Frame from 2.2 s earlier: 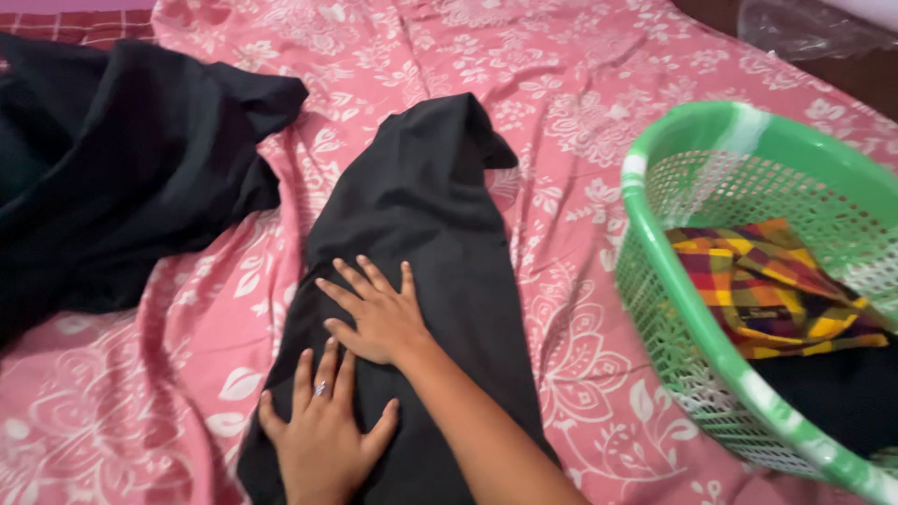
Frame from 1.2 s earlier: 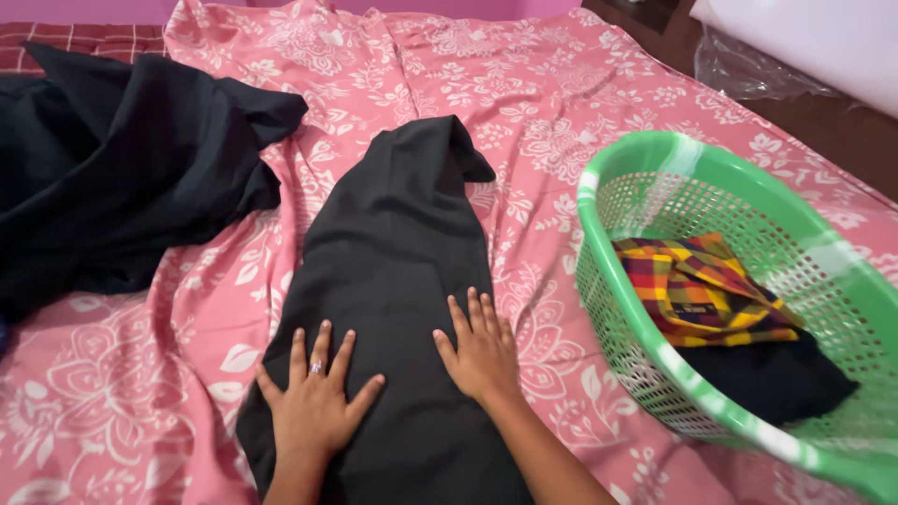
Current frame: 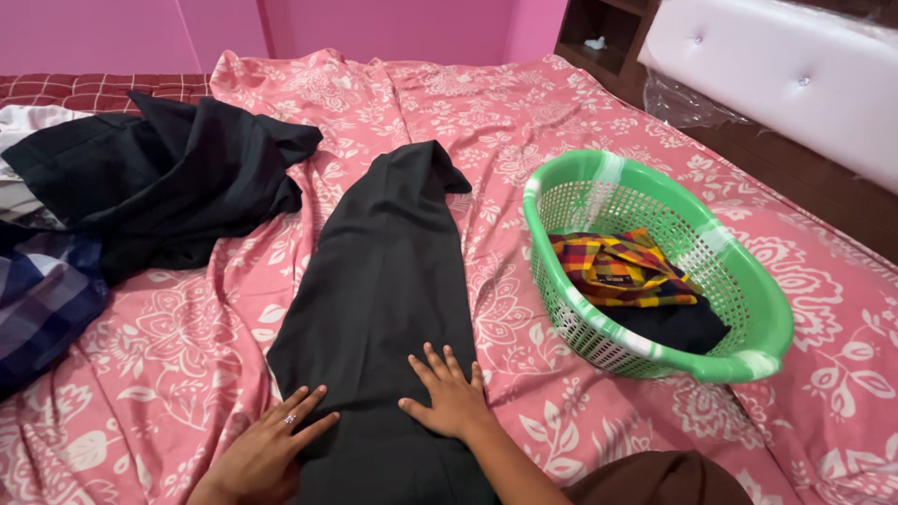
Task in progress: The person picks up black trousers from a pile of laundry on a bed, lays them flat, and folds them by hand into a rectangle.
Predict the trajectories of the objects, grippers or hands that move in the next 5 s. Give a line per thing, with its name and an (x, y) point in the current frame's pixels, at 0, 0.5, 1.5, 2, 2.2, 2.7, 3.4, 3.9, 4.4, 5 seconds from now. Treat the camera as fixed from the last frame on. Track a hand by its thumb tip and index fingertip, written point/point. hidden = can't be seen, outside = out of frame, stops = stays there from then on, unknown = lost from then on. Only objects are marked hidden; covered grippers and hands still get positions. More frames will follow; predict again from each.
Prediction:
black trousers: (379, 330) (379, 330) (372, 325) (376, 313) (365, 309) (383, 304) (382, 320) (380, 313) stops
left hand: (289, 465)/(334, 411) (286, 471)/(341, 417) (336, 369)/(343, 359) (326, 373)/(330, 363) (314, 371)/(316, 361) (333, 377)/(339, 390) (328, 400)/(318, 428) (368, 380)/(359, 337) (345, 420)/(348, 367) (324, 462)/(350, 395)
right hand: (402, 406)/(414, 357) (400, 414)/(411, 361) (449, 350)/(432, 344) (435, 384)/(424, 330) (430, 381)/(406, 338) (452, 346)/(445, 347) (443, 366)/(473, 368) (383, 364)/(389, 324) (417, 378)/(406, 336) (442, 466)/(407, 382)

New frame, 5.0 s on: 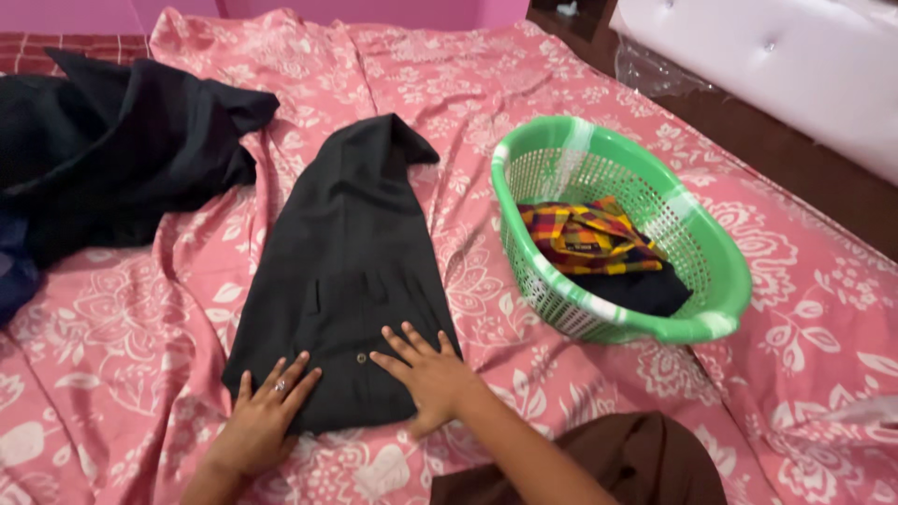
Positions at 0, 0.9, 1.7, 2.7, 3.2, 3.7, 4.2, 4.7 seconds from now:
black trousers: (348, 288) (359, 316) (358, 248) (369, 303) (372, 328) (361, 309) (365, 322) (349, 306)
left hand: (294, 435)/(318, 367) (271, 471)/(300, 435) (244, 263)/(212, 265) (291, 369)/(272, 388) (282, 296)/(256, 300) (354, 302)/(344, 286) (265, 310)/(282, 296) (304, 319)/(291, 303)
right hand: (413, 433)/(376, 353) (461, 416)/(436, 400) (430, 235)/(431, 238) (447, 375)/(456, 373) (442, 260)/(460, 251) (385, 264)/(397, 257) (344, 307)/(342, 303) (392, 225)/(405, 224)

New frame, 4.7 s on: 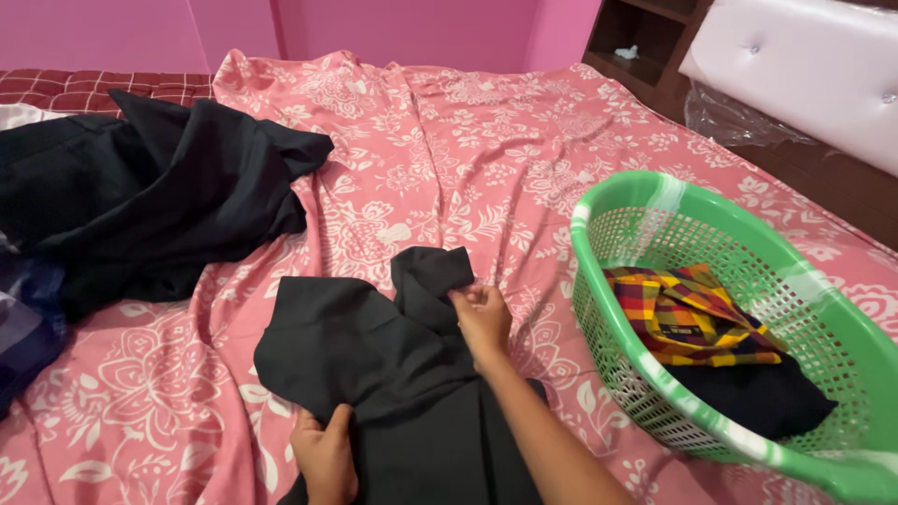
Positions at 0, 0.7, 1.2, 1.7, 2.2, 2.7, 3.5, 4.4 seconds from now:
left hand: (348, 405)/(334, 382) (358, 403)/(313, 384) (457, 355)/(444, 310) (424, 363)/(410, 383) (400, 368)/(400, 379) (421, 339)/(410, 324) (371, 334)/(379, 337) (375, 310)/(381, 312)
right hand: (453, 293)/(467, 291) (473, 301)/(479, 295) (473, 319)/(463, 317) (467, 328)/(468, 315) (472, 340)/(473, 319) (454, 334)/(445, 338) (470, 326)/(465, 329) (432, 340)/(444, 344)

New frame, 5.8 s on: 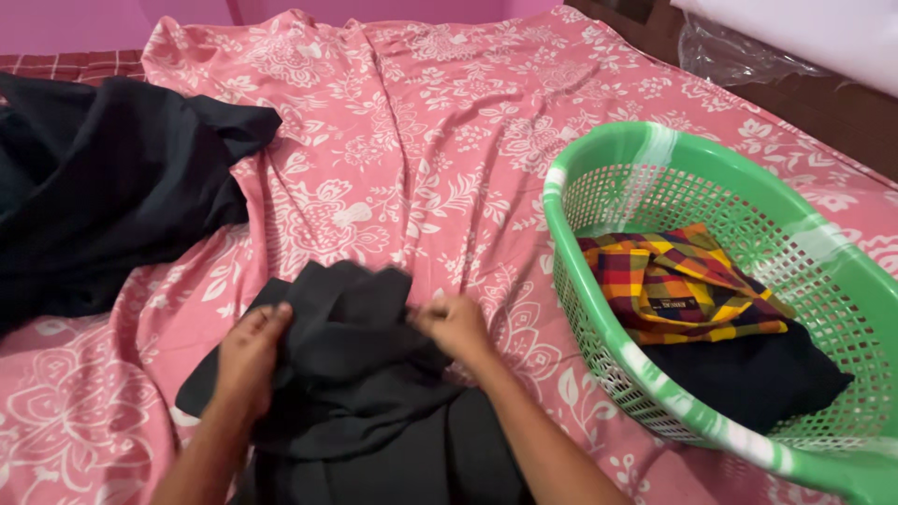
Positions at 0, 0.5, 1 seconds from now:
black trousers: (362, 393) (367, 358) (377, 361)
left hand: (286, 307)/(292, 319) (356, 281)/(345, 265) (388, 306)/(374, 306)
right hand: (411, 316)/(418, 319) (445, 275)/(468, 264) (469, 298)/(473, 304)

